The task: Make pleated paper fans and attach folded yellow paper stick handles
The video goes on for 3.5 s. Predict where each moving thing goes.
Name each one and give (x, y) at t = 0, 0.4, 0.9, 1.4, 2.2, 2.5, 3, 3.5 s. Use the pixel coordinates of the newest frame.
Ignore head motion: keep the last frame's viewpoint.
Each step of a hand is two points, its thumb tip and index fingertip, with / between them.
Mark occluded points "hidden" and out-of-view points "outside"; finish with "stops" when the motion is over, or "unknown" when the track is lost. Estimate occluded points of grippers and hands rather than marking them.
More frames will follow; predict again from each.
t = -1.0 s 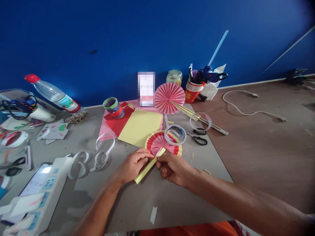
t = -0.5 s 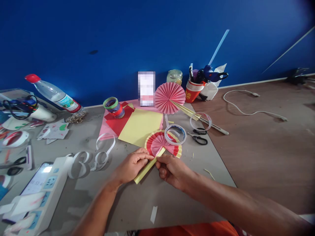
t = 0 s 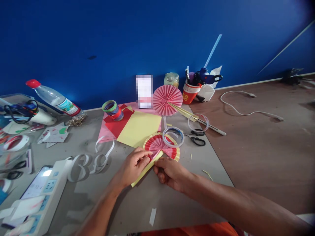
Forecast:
red, pink and yellow pleated paper fan: (159, 152) (160, 152) (160, 153) (159, 161) (157, 158) (158, 157) (156, 154) (147, 149)
left hand: (150, 157)/(154, 155) (154, 160)/(157, 160) (140, 149)/(141, 147) (143, 154)/(141, 143) (146, 168)/(149, 160) (150, 165)/(151, 151) (149, 159)/(149, 153) (140, 149)/(137, 140)
right hand: (152, 161)/(156, 165) (151, 162)/(155, 165) (152, 163)/(157, 165) (155, 177)/(157, 181) (157, 176)/(158, 179) (159, 174)/(160, 178) (162, 172)/(164, 177) (187, 117)/(183, 117)

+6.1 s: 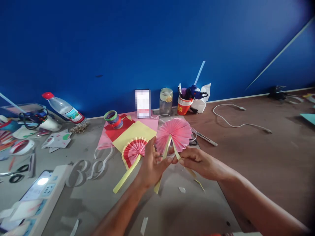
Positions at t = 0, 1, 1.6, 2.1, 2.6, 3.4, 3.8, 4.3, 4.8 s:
pink pleated fan with two yellow handles: (172, 136) (158, 139) (157, 138) (156, 136) (162, 130) (175, 121) (178, 123) stops
left hand: (170, 158)/(158, 138) (139, 152)/(142, 143) stops
right hand: (177, 159)/(182, 169) (180, 145)/(180, 151) (180, 145)/(180, 151) (179, 146)/(178, 152) (168, 154)/(168, 157) (178, 135)/(181, 140) (178, 137)/(182, 141) (156, 163)/(154, 163) (145, 162)/(144, 156)

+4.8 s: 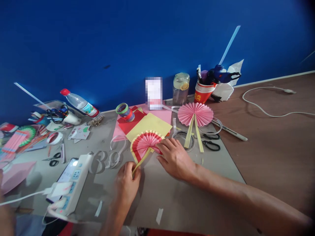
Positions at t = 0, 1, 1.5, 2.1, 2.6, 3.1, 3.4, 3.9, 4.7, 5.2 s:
red, pink and yellow pleated paper fan: (148, 149) (146, 146) (149, 150) (154, 153) (153, 155) (151, 156) (151, 156) (154, 153) (157, 148) (162, 143)
left hand: (136, 167)/(136, 170) (141, 165)/(138, 165) (147, 177)/(145, 174) (154, 182)/(154, 182) (155, 184)/(157, 183) (153, 177)/(156, 183) (155, 175)/(157, 183) (154, 178)/(159, 174) (158, 181)/(161, 172) (155, 184)/(148, 164)
right hand: (159, 156)/(157, 149) (159, 153)/(158, 150) (153, 159)/(153, 160) (154, 156)/(158, 160) (157, 156)/(156, 158) (155, 159)/(153, 156) (154, 161)/(153, 156) (157, 156)/(156, 154) (162, 158)/(162, 157) (163, 150)/(164, 149)

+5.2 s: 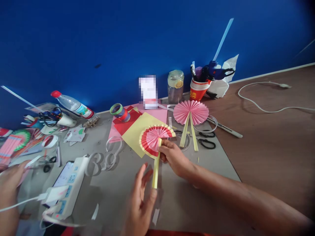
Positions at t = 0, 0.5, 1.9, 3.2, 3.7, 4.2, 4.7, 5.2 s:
red, pink and yellow pleated paper fan: (157, 143) (151, 144) (154, 145) (151, 147) (147, 151) (149, 156) (148, 150) (149, 136)
left hand: (151, 186)/(144, 165) (150, 155)/(150, 151) unknown
right hand: (158, 150)/(159, 150) (152, 154)/(153, 153) (153, 147)/(159, 149) (154, 147)/(157, 150) (153, 153)/(152, 146) (153, 160)/(151, 145) (151, 162)/(151, 148) (158, 153)/(155, 141)

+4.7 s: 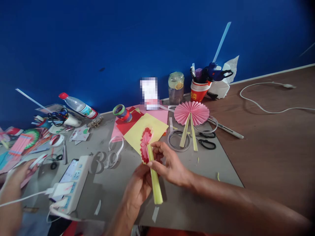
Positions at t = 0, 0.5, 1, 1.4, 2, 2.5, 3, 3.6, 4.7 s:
red, pink and yellow pleated paper fan: (149, 149) (149, 136) (146, 139) (145, 135) (145, 136) (146, 142) stops
left hand: (153, 162)/(154, 159) (151, 160)/(148, 156) (149, 144)/(149, 145) (151, 142)/(151, 143) (150, 141)/(151, 143) (148, 147)/(148, 154) (147, 149)/(146, 154) (145, 145)/(145, 151) (147, 146)/(147, 152)
right hand: (151, 161)/(151, 147) (158, 152)/(156, 140) (156, 154)/(151, 143) (158, 150)/(150, 140) (156, 152)/(148, 142) (157, 152)/(151, 154) (162, 170)/(159, 172) (157, 165)/(155, 165) (175, 161)/(172, 163)

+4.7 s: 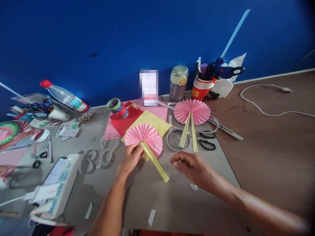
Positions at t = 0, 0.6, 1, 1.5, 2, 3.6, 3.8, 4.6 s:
white tape roll with blue-printed core: (178, 140) (178, 140) (174, 140) (176, 141) (165, 149) (170, 142) stops
thin white tape roll with red-printed core: (209, 125) (209, 125) (209, 125) (209, 125) (209, 125) (215, 124) (224, 129) (158, 153)
left hand: (144, 146)/(143, 152) (144, 154)/(141, 163) (146, 155)/(144, 165) (150, 152)/(150, 157) (154, 157)/(153, 141) (144, 147)/(146, 146) (144, 147)/(147, 148) (148, 151)/(152, 149)
right hand: (174, 163)/(171, 165) (177, 153)/(176, 153) (176, 150)/(175, 150) (173, 149)/(170, 144) (172, 164)/(162, 158) (214, 129)/(207, 132) (235, 139)/(230, 140) (164, 161)/(163, 164)

